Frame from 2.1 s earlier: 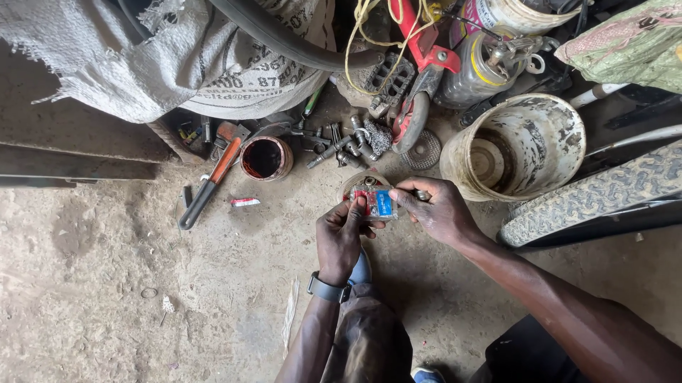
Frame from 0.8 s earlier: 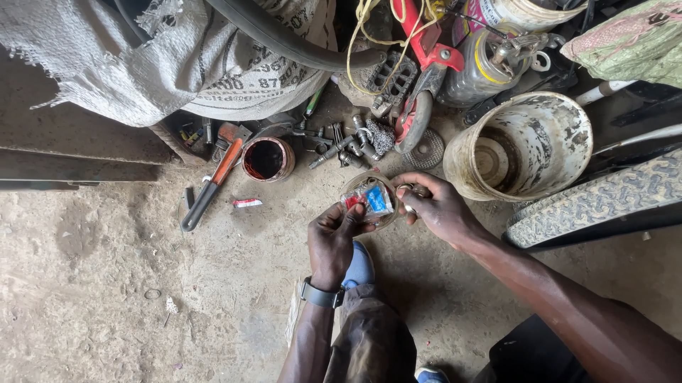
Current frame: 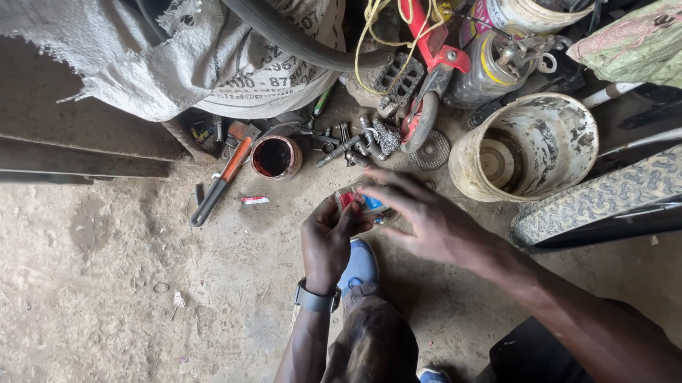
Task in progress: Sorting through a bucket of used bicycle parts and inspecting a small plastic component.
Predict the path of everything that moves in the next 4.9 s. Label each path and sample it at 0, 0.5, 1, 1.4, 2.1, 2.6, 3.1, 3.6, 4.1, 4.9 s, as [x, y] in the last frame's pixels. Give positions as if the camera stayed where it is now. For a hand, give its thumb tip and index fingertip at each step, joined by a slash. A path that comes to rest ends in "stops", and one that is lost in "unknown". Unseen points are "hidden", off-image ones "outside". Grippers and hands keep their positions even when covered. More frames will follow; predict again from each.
small clear packet of ball bearings with red and blue label: [359, 201] [382, 200] [378, 198] [373, 198] [227, 355] outside outside outside outside outside
left hand: [357, 203]/[358, 192] [368, 202]/[371, 214] [359, 198]/[368, 213] [361, 206]/[365, 210] [230, 380]/[235, 371] outside outside outside outside outside
right hand: [381, 226]/[360, 185] [400, 199]/[390, 191] [396, 198]/[388, 188] [396, 199]/[391, 189] [235, 362]/[233, 350] outside outside outside outside outside

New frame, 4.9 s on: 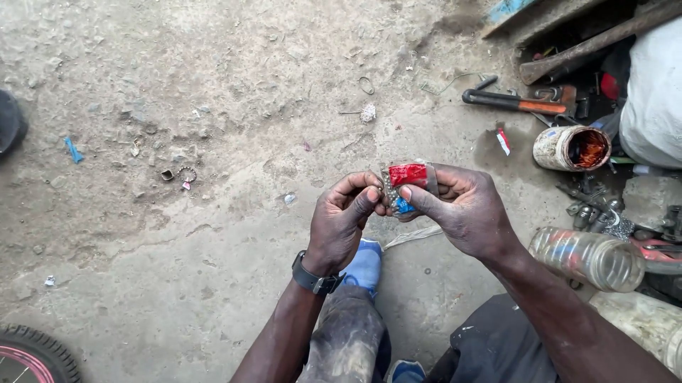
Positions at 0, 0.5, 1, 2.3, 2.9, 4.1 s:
small clear packet of ball bearings with red and blue label: [407, 187] [418, 193] [428, 196] [428, 191] [437, 195] [431, 195]
left hand: [377, 190]/[380, 186] [390, 195]/[390, 190] [402, 201]/[401, 197] [400, 196]/[399, 193] [410, 199]/[409, 196] [394, 192]/[401, 193]
right hand: [400, 192]/[395, 181] [409, 198]/[405, 185] [414, 202]/[414, 196] [418, 192]/[416, 188] [419, 198]/[423, 197] [419, 200]/[413, 190]

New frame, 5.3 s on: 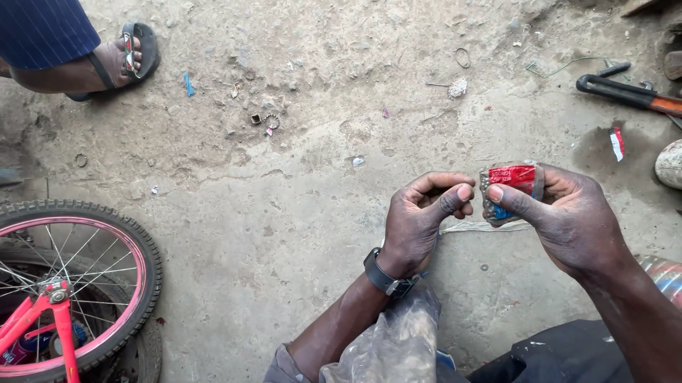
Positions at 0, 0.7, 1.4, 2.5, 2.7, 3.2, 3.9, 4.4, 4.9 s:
small clear packet of ball bearings with red and blue label: [510, 189] [517, 189] [513, 198] [511, 208] [513, 209] [512, 200] [510, 200] [527, 210] [507, 215]
left hand: [467, 192]/[470, 183] [472, 192]/[480, 180] [475, 200]/[477, 190] [473, 198]/[473, 197] [475, 199]/[475, 196] [476, 193]/[473, 190] [470, 191]/[466, 194] [482, 198]/[475, 205] [266, 152]/[266, 156]
right hand: [491, 194]/[486, 185] [498, 191]/[492, 184] [495, 200]/[489, 195] [490, 200]/[494, 200] [492, 198]/[497, 200] [493, 197]/[497, 200] [563, 191]/[516, 184] [546, 201]/[517, 200] [513, 207]/[497, 211]

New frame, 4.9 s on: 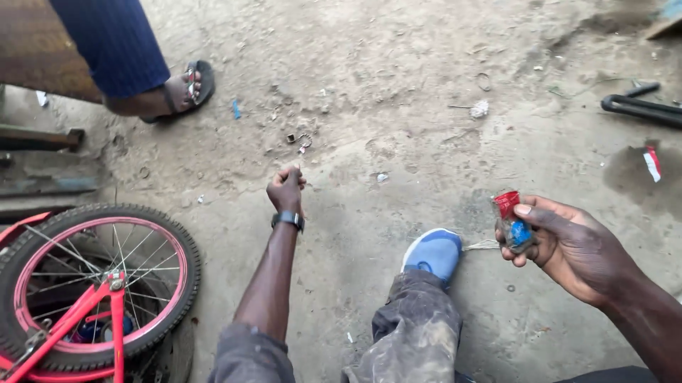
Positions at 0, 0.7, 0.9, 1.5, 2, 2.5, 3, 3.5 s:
small clear packet of ball bearings with red and blue label: [513, 219] [605, 247] outside outside [643, 268] outside hidden hidden
left hand: [297, 166]/[297, 170] [593, 230]/[583, 228] [659, 259]/[631, 250] [670, 280]/[657, 274] [642, 256]/[621, 265] [603, 261]/[594, 262] [563, 139]/[578, 138] unknown
right hand: [518, 211]/[504, 215] [631, 237]/[618, 215] outside outside outside outside [611, 87]/[611, 66] unknown

